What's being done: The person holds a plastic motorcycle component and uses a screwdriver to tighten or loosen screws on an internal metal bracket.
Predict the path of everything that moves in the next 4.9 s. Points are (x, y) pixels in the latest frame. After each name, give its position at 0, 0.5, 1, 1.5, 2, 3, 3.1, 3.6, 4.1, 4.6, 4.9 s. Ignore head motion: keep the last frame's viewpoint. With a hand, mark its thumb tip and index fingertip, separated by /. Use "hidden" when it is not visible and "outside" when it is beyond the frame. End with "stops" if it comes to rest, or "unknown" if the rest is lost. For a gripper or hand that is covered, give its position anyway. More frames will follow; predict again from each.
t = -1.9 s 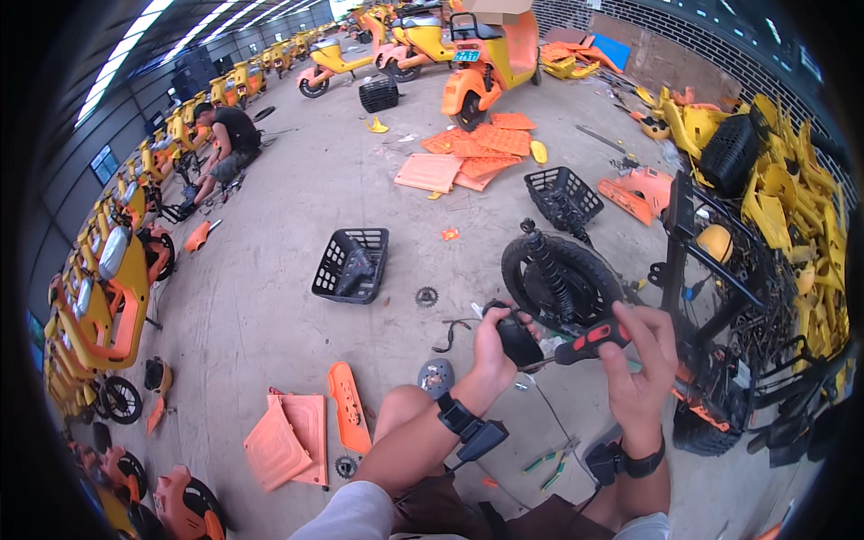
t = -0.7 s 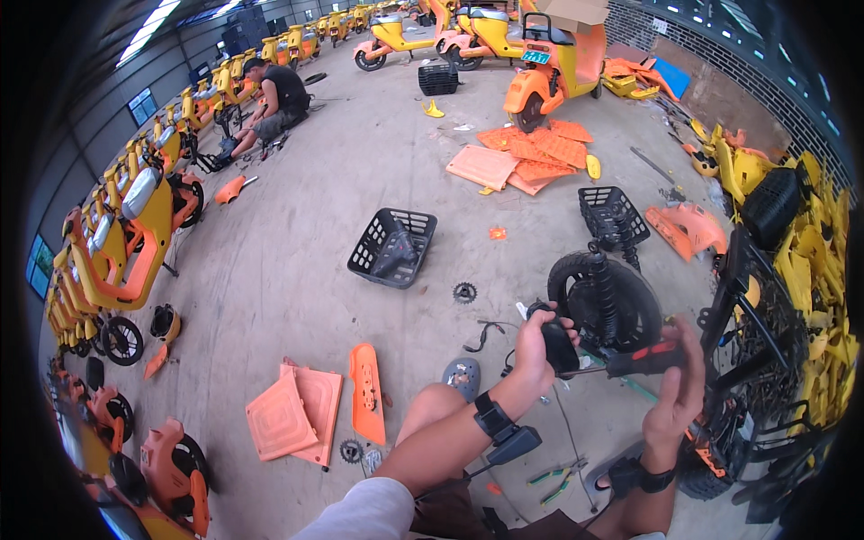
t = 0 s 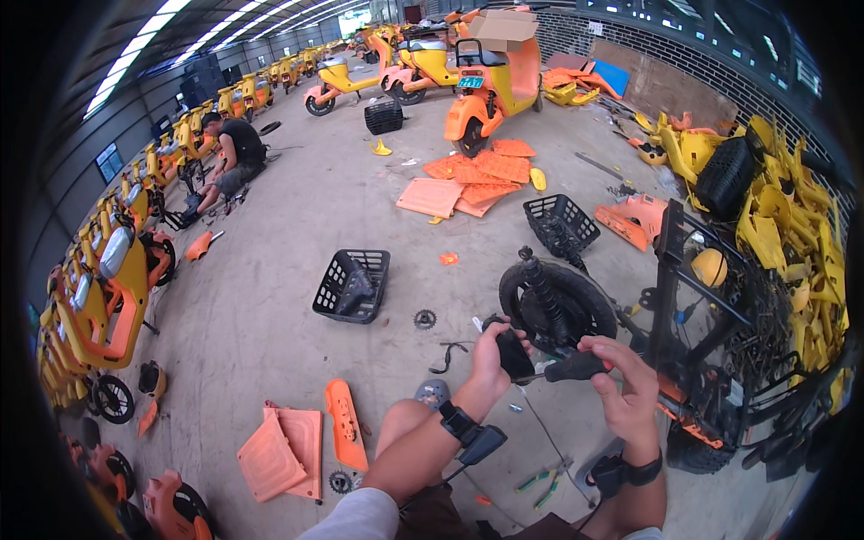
black oval plastic scooter component: (512, 354) (498, 353) (499, 352) (498, 354) (492, 350) (505, 357) (503, 355) (493, 351) stops
black and red screwdriver: (568, 369) (562, 354) (557, 364) (553, 360) (558, 359) (557, 361) (556, 361) (555, 358) (547, 355) (565, 357) (558, 351)
left hand: (507, 325)/(508, 320) (491, 324)/(492, 319) (494, 325)/(494, 319) (491, 329)/(491, 323) (484, 322)/(485, 317) (500, 331)/(505, 329) (499, 331)/(501, 327) (487, 327)/(487, 319) (485, 329)/(486, 321) (491, 326)/(488, 314) (484, 326)/(482, 315)
right hand: (591, 377)/(593, 348) (595, 352)/(606, 319) (585, 362)/(594, 329) (574, 359)/(585, 330) (602, 356)/(606, 316) (589, 360)/(588, 328) (591, 359)/(588, 328) (576, 353)/(597, 321) (576, 350)/(583, 320) (584, 352)/(601, 328) (588, 351)/(603, 314)

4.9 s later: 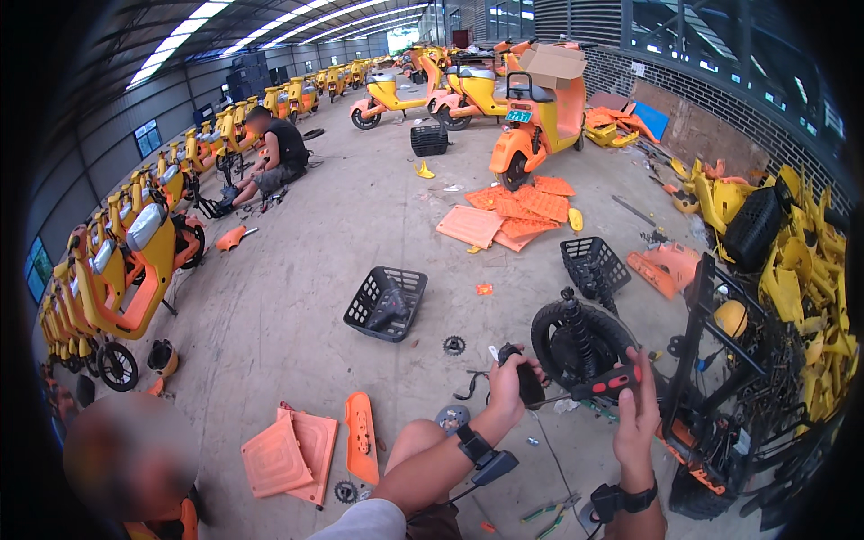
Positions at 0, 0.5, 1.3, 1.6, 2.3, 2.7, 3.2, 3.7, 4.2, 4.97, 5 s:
black oval plastic scooter component: (527, 379) (521, 377) (526, 381) (527, 382) (536, 374) (534, 376) (524, 369) (510, 371) (514, 376) (509, 373) (508, 372)
black and red screwdriver: (595, 386) (589, 385) (590, 393) (595, 394) (668, 385) (595, 409) (561, 462) (546, 498) (541, 502) (576, 457) (581, 453)
left hand: (524, 357)/(522, 347) (519, 358)/(518, 346) (526, 361)/(525, 346) (529, 363)/(527, 345) (500, 337)/(539, 337) (510, 332)/(544, 343) (504, 323)/(540, 337) (493, 325)/(529, 339) (501, 329)/(537, 346) (485, 326)/(520, 339) (483, 326)/(517, 338)
right hand: (623, 388)/(639, 356) (608, 389)/(630, 358) (608, 398)/(622, 365) (603, 399)/(624, 369) (658, 387)/(673, 362) (583, 414)/(593, 407) (551, 457)/(559, 467) (546, 495)/(551, 501) (540, 499)/(545, 507) (587, 456)/(580, 466) (592, 452)/(585, 461)

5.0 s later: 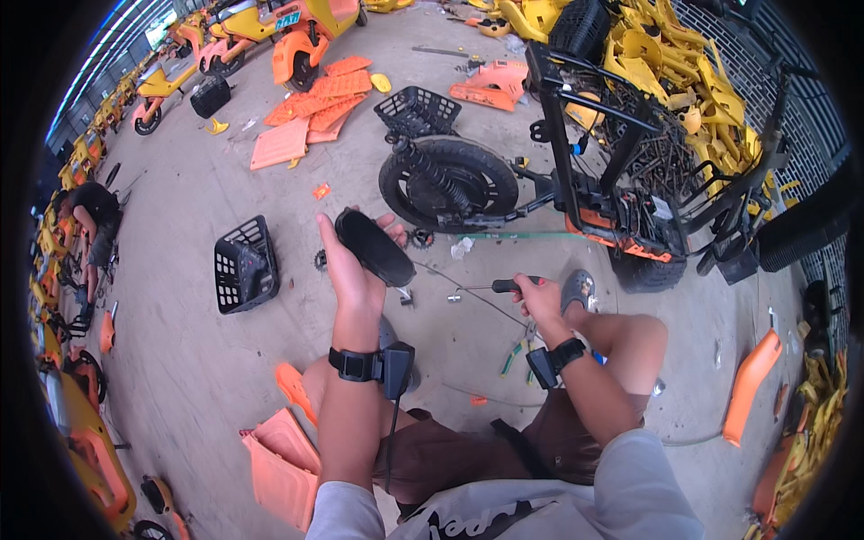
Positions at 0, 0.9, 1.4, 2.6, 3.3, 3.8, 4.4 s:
black oval plastic scooter component: (374, 247) (411, 254) (412, 255) (414, 253) (418, 255) stops
black and red screwdriver: (506, 285) (555, 281) (549, 290) (546, 295) (559, 295) (554, 295) (552, 297)
left hand: (317, 218)/(361, 208) (370, 224)/(412, 223) (373, 225)/(412, 225) (374, 223)/(413, 222) (378, 215)/(419, 222) stops
right hand: (517, 277)/(516, 290) (581, 273)/(561, 275) (568, 290)/(559, 278) (557, 308)/(556, 288) (584, 290)/(570, 282) (577, 290)/(565, 282) (572, 292)/(563, 283)

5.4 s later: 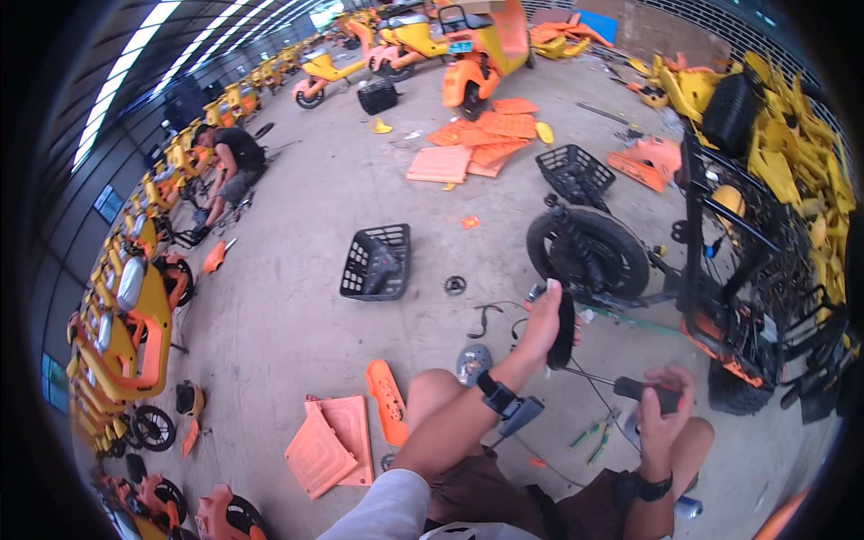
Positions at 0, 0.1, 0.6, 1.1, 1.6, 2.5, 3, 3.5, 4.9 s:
black oval plastic scooter component: (562, 331) (555, 332) (547, 330) (544, 325) (554, 325) (551, 328) (552, 329) (549, 328) (537, 326)
black and red screwdriver: (635, 390) (631, 389) (626, 375) (625, 371) (629, 374) (623, 375) (622, 376) (617, 373) (631, 372)
left hand: (550, 282)/(570, 304) (542, 286)/(564, 305) (529, 285)/(553, 303) (528, 282)/(547, 298) (539, 283)/(556, 301) (538, 285)/(558, 302) (537, 286)/(556, 303) (535, 285)/(554, 304) (523, 279)/(544, 299)
right hand: (644, 397)/(667, 372) (639, 393)/(674, 369) (662, 388)/(672, 355) (657, 388)/(666, 364) (661, 390)/(670, 363) (649, 389)/(663, 364) (650, 387)/(662, 361) (643, 390)/(655, 362) (637, 385)/(659, 358)

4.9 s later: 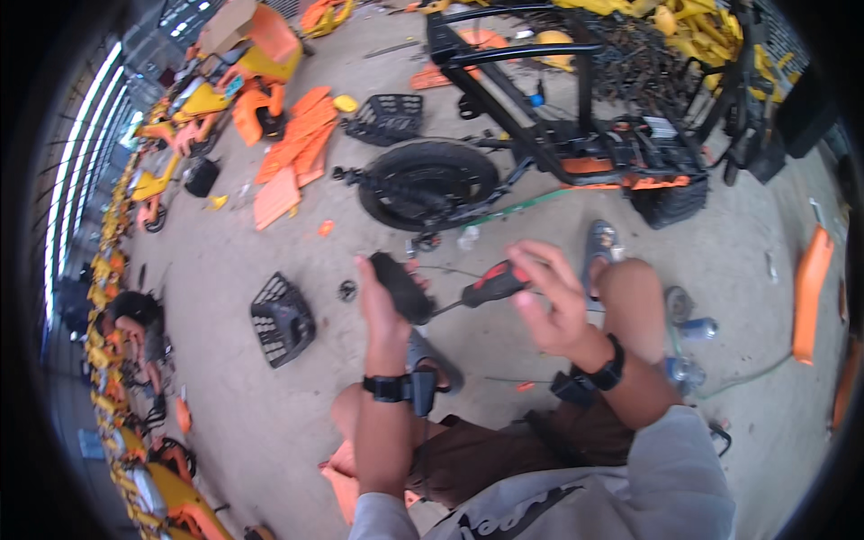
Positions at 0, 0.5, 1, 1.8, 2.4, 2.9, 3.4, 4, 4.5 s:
black oval plastic scooter component: (401, 288) (406, 292) (408, 302) (424, 294) (397, 293) (372, 294) (365, 302) (371, 301) (371, 301)
black and red screwdriver: (487, 288) (487, 288) (479, 283) (499, 270) (529, 250) (514, 300) (525, 326) (517, 332) (515, 330)
left hand: (355, 258)/(391, 259) (363, 261)/(398, 264) (371, 269)/(406, 273) (385, 261)/(418, 267) (350, 268)/(390, 258) (322, 272)/(359, 261) (341, 270)/(357, 270) (348, 272)/(360, 266) (349, 271)/(360, 265)
right hand: (509, 293)/(509, 254) (512, 293)/(506, 252) (489, 288)/(484, 246) (509, 267)/(514, 225) (542, 223)/(555, 202) (507, 301)/(513, 287) (526, 328)/(531, 320) (517, 336)/(522, 326) (514, 332)/(519, 325)

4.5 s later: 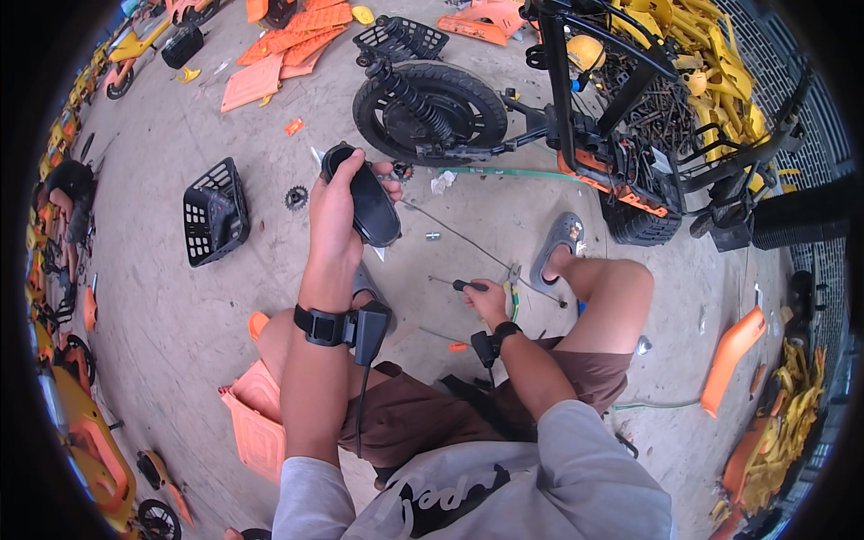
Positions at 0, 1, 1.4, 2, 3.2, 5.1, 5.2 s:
black oval plastic scooter component: (367, 197) (380, 203) (402, 208) (400, 207) (397, 209) (407, 197) (408, 197)
black and red screwdriver: (464, 285) (519, 221) (522, 242) (513, 263) (519, 264) (509, 130) (507, 132)
left hand: (358, 152)/(367, 153) (348, 153)/(391, 165) (379, 154)/(423, 168) (373, 155)/(420, 169) (374, 156)/(417, 173) (378, 147)/(420, 158) (378, 147)/(420, 158)
right hand: (465, 287)/(470, 282) (542, 225)/(526, 219) (549, 248)/(530, 238) (537, 269)/(520, 259) (538, 271)/(529, 257) (506, 150)/(531, 78) (502, 154)/(524, 84)

